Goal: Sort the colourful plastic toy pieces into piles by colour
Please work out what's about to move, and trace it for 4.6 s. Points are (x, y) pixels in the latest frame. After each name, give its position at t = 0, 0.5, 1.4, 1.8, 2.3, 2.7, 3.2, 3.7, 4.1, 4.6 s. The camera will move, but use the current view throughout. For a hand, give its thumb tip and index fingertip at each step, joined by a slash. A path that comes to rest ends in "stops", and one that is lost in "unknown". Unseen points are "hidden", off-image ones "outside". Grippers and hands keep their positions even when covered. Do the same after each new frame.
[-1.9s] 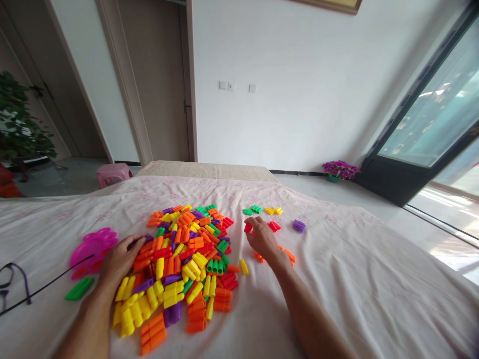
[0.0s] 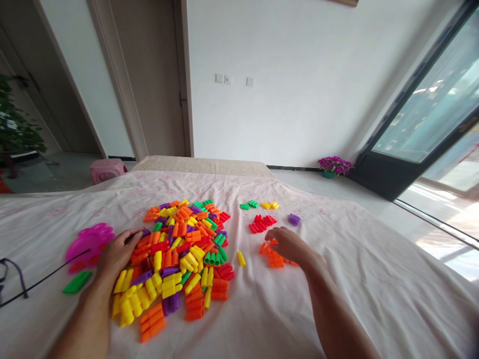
wide red plastic toy block: (225, 272) (226, 271) (266, 226) (262, 230) stops
small red plastic toy block: hidden hidden hidden (224, 243) (225, 244) (232, 238) (261, 223) hidden hidden hidden
red plastic toy block: (225, 216) (225, 216) (225, 216) (225, 216) (225, 216) (225, 216) (225, 216) (223, 215) (229, 217) (254, 216)
right hand: (276, 245)/(267, 242) (230, 280)/(226, 273) (267, 225)/(267, 220) (235, 241)/(232, 241) (227, 247)/(227, 242) (236, 241)/(235, 237) (261, 223)/(258, 220) (226, 218)/(224, 213) (235, 221)/(231, 213) (257, 220)/(252, 214)

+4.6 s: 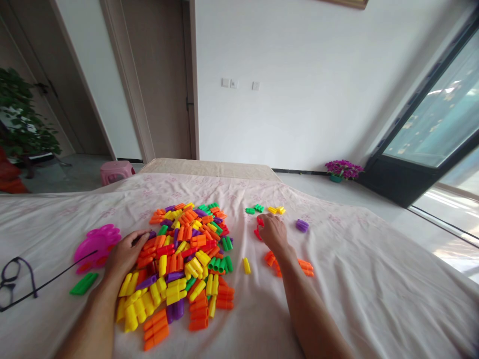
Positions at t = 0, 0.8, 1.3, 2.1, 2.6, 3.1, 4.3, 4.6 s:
red plastic toy block: (225, 229) (226, 228) (250, 224) (270, 223) (269, 225) hidden hidden hidden
green plastic toy block: (227, 243) (227, 243) (227, 243) (227, 243) (224, 245) (251, 211) (248, 214) (248, 214)
purple plastic toy block: hidden hidden (229, 241) (229, 241) (229, 241) (229, 241) (274, 217) (296, 224)
right hand: (264, 226)/(259, 219) (226, 230)/(229, 226) (256, 220)/(253, 218) (270, 221)/(265, 218) (230, 250)/(228, 244) (253, 217)/(254, 211) (279, 219)/(278, 216) (299, 222)/(299, 218)

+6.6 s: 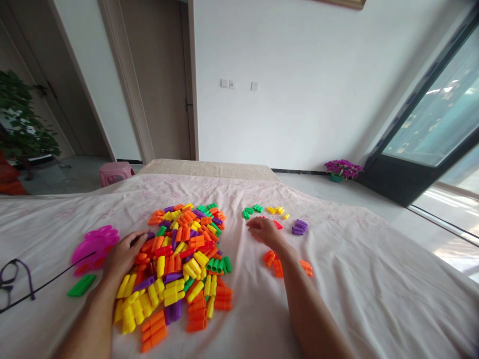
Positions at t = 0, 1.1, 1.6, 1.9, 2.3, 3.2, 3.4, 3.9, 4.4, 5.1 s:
wide green plastic toy block: (216, 265) (257, 215) (259, 212) (259, 212) (259, 212) hidden hidden hidden hidden hidden
green plastic toy block: (228, 264) (228, 264) (228, 264) (225, 270) (240, 230) (249, 208) stops
single orange toy peg: hidden hidden hidden hidden (229, 256) (229, 256) (229, 256) (229, 256) (242, 247) (289, 251)
right hand: (253, 230)/(248, 226) (258, 222)/(255, 216) (232, 246)/(229, 241) (225, 276)/(225, 262) (242, 231)/(241, 228) (250, 214)/(255, 205) (256, 211)/(258, 205) (241, 232)/(239, 228) (245, 249)/(242, 249) (290, 249)/(288, 253)

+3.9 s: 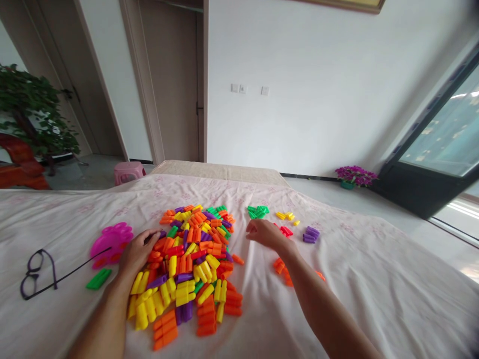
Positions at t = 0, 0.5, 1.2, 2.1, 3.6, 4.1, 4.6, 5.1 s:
purple plastic toy block: (309, 238) (309, 238) (309, 238) (310, 238) (325, 248) stops
single orange toy peg: (238, 260) (252, 252) (299, 259) hidden hidden hidden hidden hidden
purple plastic toy block: (313, 232) (313, 232) (313, 232) (313, 233) (323, 240) stops
single purple toy peg: hidden hidden (228, 257) (228, 257) (228, 257) (228, 257) (229, 257) (318, 238)
right hand: (251, 237)/(249, 233) (256, 255)/(253, 254) (302, 257)/(300, 261) (303, 238)/(306, 225) (271, 229)/(272, 219) (260, 235)/(257, 227) (233, 255)/(232, 253) (317, 238)/(317, 237)

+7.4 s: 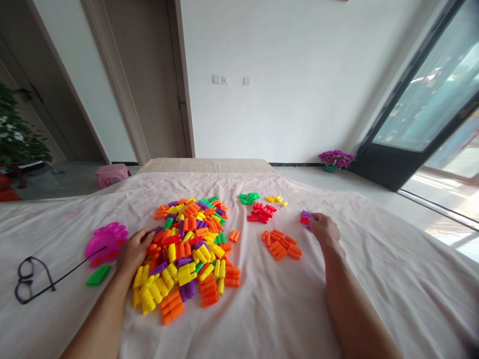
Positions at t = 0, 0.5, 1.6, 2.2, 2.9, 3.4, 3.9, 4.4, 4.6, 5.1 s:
small orange plastic toy block: (234, 236) (234, 236) (268, 235) (272, 230) hidden hidden hidden hidden hidden hidden
orange plastic toy block: (225, 247) (225, 247) (225, 247) (227, 250) (267, 227) (256, 231) stops
wide orange plastic toy block: (232, 277) (232, 277) (232, 277) (232, 277) (232, 277) (232, 277) (245, 253) (268, 238) (273, 241) (273, 241)
left hand: (155, 233)/(157, 229) (154, 234)/(158, 228) (155, 232)/(157, 227) (145, 223)/(153, 214) (157, 227)/(161, 222) stops
right hand: (312, 220)/(312, 216) (237, 240)/(231, 232) (268, 240)/(263, 236) (226, 256)/(223, 249) (268, 231)/(267, 233) (236, 274)/(233, 262) (246, 249)/(245, 251) (266, 238)/(263, 236) (238, 258)/(237, 254) (234, 257)/(236, 259)

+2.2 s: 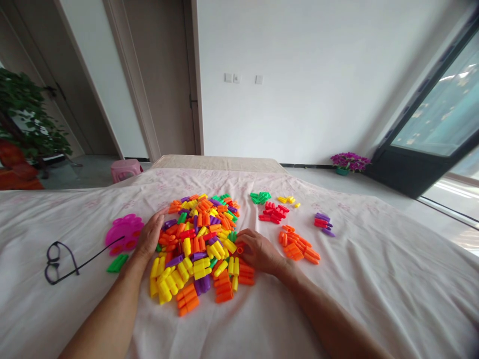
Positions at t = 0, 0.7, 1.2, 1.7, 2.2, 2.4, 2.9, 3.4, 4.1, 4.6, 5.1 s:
orange plastic toy block: (239, 248) (282, 228) (272, 231) stops
wide orange plastic toy block: (246, 275) (246, 275) (246, 275) (260, 253) (284, 238) (290, 242) (290, 242) hidden hidden hidden hidden
single orange toy peg: hidden hidden hidden (242, 263) (242, 263) (242, 263) (242, 258) (278, 232) (284, 230) (288, 229) (288, 229)
yellow plastic toy block: hidden (234, 246) (234, 246) (234, 246) (234, 246) (234, 246) (234, 246) (234, 246) (257, 221) (297, 203) (294, 206)
left hand: (161, 217)/(168, 208) (171, 221)/(175, 217) stops
right hand: (239, 254)/(237, 247) (283, 232)/(281, 233) (251, 273)/(247, 260) (261, 248)/(260, 250) (281, 238)/(277, 236) (252, 257)/(251, 253) (248, 256)/(249, 257) (283, 233)/(281, 237) (259, 224)/(257, 227) (301, 204)/(298, 199) (236, 238)/(240, 235)

